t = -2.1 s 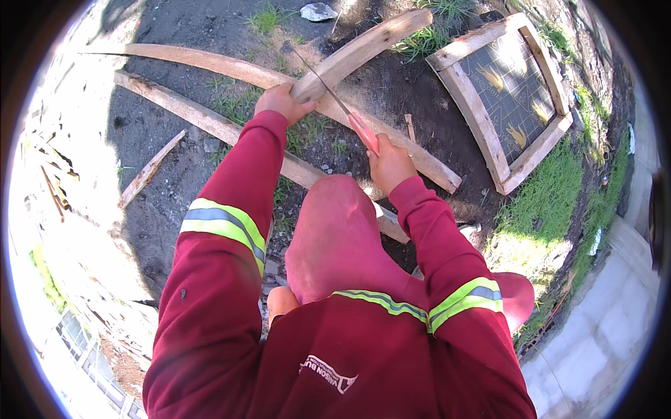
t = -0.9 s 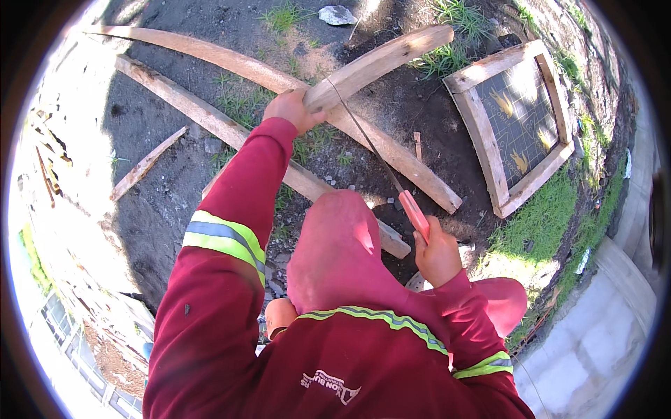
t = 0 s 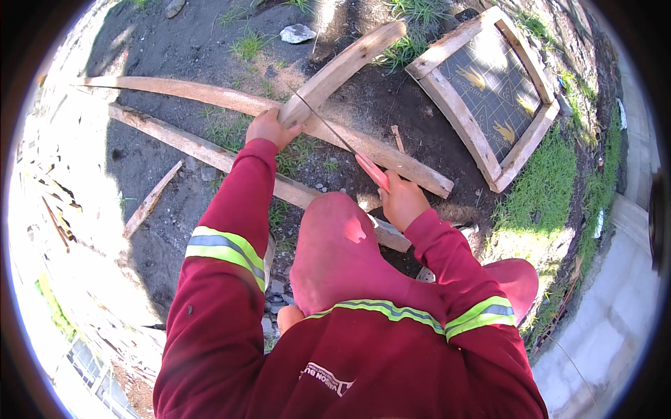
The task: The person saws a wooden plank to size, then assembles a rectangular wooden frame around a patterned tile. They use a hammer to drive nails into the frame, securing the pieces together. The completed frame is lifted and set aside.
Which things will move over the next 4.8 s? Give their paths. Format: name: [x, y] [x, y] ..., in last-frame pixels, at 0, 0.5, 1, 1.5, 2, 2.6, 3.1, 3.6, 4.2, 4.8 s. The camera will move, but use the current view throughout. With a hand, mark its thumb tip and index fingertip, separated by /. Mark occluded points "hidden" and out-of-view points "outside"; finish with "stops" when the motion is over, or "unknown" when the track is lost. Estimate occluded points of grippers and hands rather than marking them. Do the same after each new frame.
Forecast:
hand saw with red handle: [348, 147] [355, 149] [374, 129] [519, 275] [516, 274] [526, 260] stops
wooden plank (crosspiece): [290, 113] [291, 114] [279, 133] [241, 137] [438, 117] [599, 174] [517, 143] [497, 86] stops
claw hammer with green handle: hidden hidden hidden hidden hidden hidden hidden hidden [464, 226] [433, 221]
left hand: [300, 126]/[279, 112] [300, 127]/[277, 115] [304, 128]/[279, 111] [243, 96]/[224, 83] [236, 15]/outside unknown
right hand: [382, 192]/[390, 185] [388, 190]/[394, 182] [418, 169]/[422, 157] [509, 281]/[517, 281] [520, 243]/[529, 239] [538, 253]/[572, 186] [499, 163]/[500, 159] [474, 84]/[482, 99] [491, 217]/[491, 217] [430, 265]/[433, 255]

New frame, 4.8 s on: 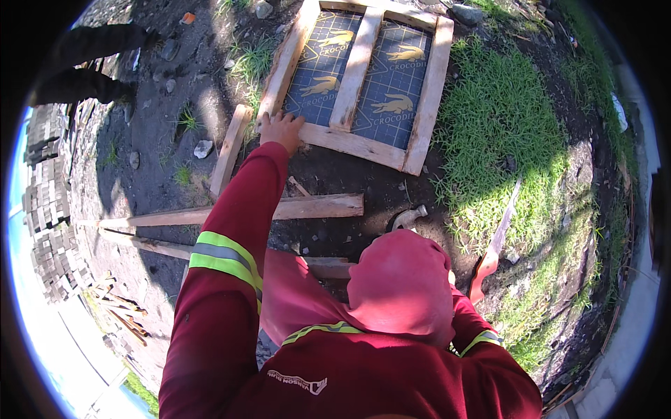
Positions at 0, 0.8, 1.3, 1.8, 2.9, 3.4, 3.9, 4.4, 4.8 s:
wooden plank (crosspiece): [355, 69] [355, 69] [355, 69] [386, 80] [392, 80] [392, 79] [384, 78] [377, 79] [374, 75]
wooden frame with patterned panel: [356, 82] [382, 92] [384, 89] stops
claw hammer with green handle: [411, 224] [472, 163] [440, 165] [447, 185] [414, 106] [438, 59] [434, 66] [414, 61] [397, 74]
left hand: [300, 143]/[301, 117] [360, 171]/[350, 149] [360, 170]/[348, 152] [398, 120]/[381, 130] [396, 131]/[377, 136] [394, 141]/[378, 139] [401, 150]/[376, 147] [392, 149]/[376, 149] [392, 146]/[369, 140]
right hand: [428, 269]/[430, 257] [452, 220]/[452, 209] [427, 198]/[432, 204] [434, 220]/[438, 223] [413, 137]/[419, 141] [434, 48]/[427, 55] [423, 67]/[422, 76] [403, 63]/[404, 73] [388, 81]/[389, 91]

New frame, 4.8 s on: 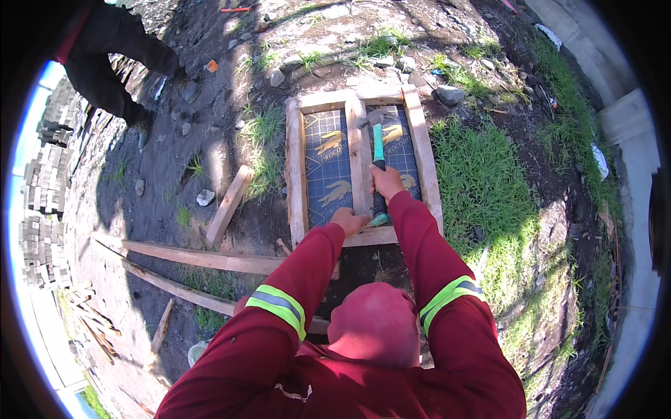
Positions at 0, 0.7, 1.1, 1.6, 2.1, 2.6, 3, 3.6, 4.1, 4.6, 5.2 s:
claw hammer with green handle: [379, 155] [382, 211] [481, 172] [409, 226] [383, 223] [459, 108] [342, 164] [412, 236] [392, 239] [440, 223] [414, 270]
left hand: [370, 219]/[352, 213] [307, 217]/[288, 225] [307, 218]/[292, 227] [308, 225]/[294, 232] [311, 226]/[297, 232] [315, 228]/[298, 230] [314, 228]/[297, 231] [317, 229]/[301, 230] [318, 226]/[302, 230] [316, 227]/[298, 227] [375, 207]/[349, 202]
right hand: [371, 161]/[371, 170] [380, 235]/[386, 238] [448, 204]/[442, 205] [400, 258]/[401, 266] [382, 252]/[387, 260] [437, 121]/[421, 130] [347, 178]/[357, 189] [408, 263]/[412, 271] [389, 264]/[399, 263] [411, 251]/[416, 252] [409, 298]/[408, 303]

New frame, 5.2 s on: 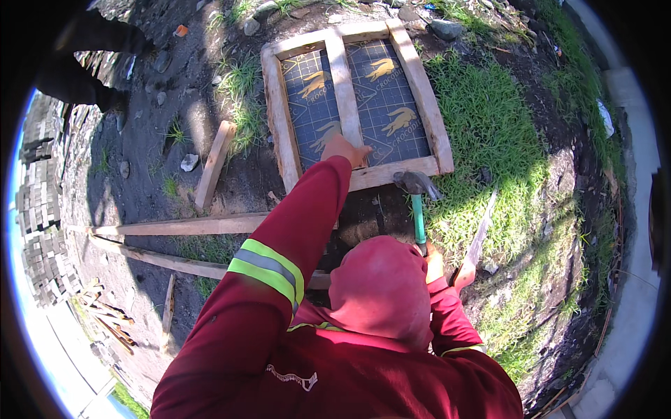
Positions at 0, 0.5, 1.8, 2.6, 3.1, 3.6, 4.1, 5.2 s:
wooden plank (crosspiece): [345, 94] [336, 102] [350, 100] [321, 168] stops
wooden frame with patterned panel: [354, 105] [354, 105] [354, 105] [354, 105] [355, 108] [340, 112] [351, 77] [327, 125]
claw hammer with green handle: [418, 215] [413, 222] [416, 221] [412, 162] [454, 238] [432, 258] [432, 258] [431, 241]
left hand: [371, 147]/[342, 145] [321, 140]/[328, 141] [346, 147]/[343, 147] [319, 150]/[297, 139] [301, 142]/[285, 150] [294, 168]/[283, 167] [276, 143]/[258, 132] [276, 127]/[246, 39]
right hand: [414, 245]/[414, 250] [409, 250]/[407, 255] [408, 253]/[411, 250] [406, 197]/[410, 203] [443, 263]/[451, 264] [424, 102]/[449, 95] [438, 113]/[454, 104] [422, 252]/[439, 243]

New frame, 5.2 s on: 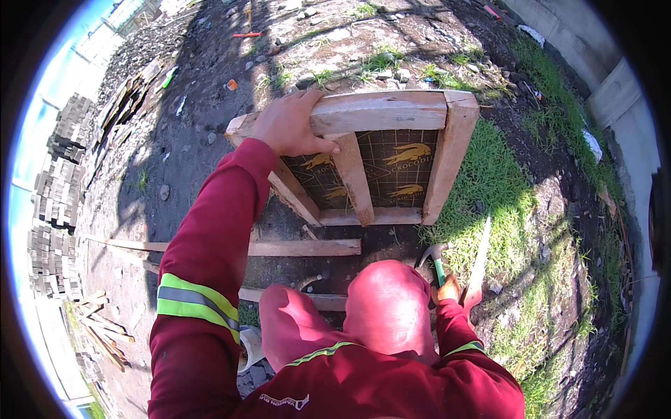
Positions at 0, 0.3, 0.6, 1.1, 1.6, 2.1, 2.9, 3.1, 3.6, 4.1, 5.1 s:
claw hammer with green handle: [439, 270] [442, 271] [424, 259] [374, 227] [367, 260] [368, 262] [374, 269] [368, 255] [376, 276] [373, 249] [377, 211]
left hand: [333, 148]/[319, 94] [335, 149]/[323, 94] [339, 153]/[327, 99] [342, 152]/[330, 103] [343, 146]/[329, 103] [330, 152]/[316, 112] [344, 129]/[329, 94] [348, 117]/[331, 91] [340, 142]/[323, 106] [332, 143]/[321, 116] [338, 102]/[338, 91]
right hand: [433, 288]/[447, 279] [440, 281]/[447, 278] [433, 268]/[441, 266] [405, 228]/[422, 219] [396, 255]/[409, 244] [389, 262]/[400, 251] [397, 268]/[409, 254] [400, 244]/[415, 232] [400, 276]/[412, 261] [396, 249]/[408, 238] [413, 198]/[434, 184]

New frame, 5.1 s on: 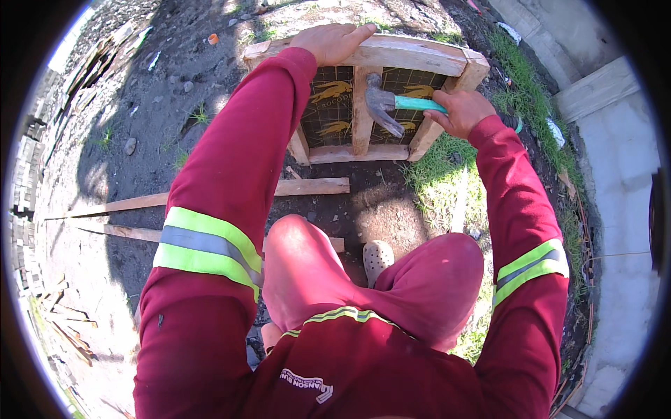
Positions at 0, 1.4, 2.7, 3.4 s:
claw hammer with green handle: [417, 105] [438, 24] [463, 31] [511, 80]
left hand: [368, 33]/[358, 29] [187, 196]/[189, 191] [225, 310]/[220, 308] [431, 220]/[436, 216]
right hand: [425, 119]/[441, 111] [444, 35]/[456, 30] [463, 41]/[480, 40] [448, 35]/[451, 35]

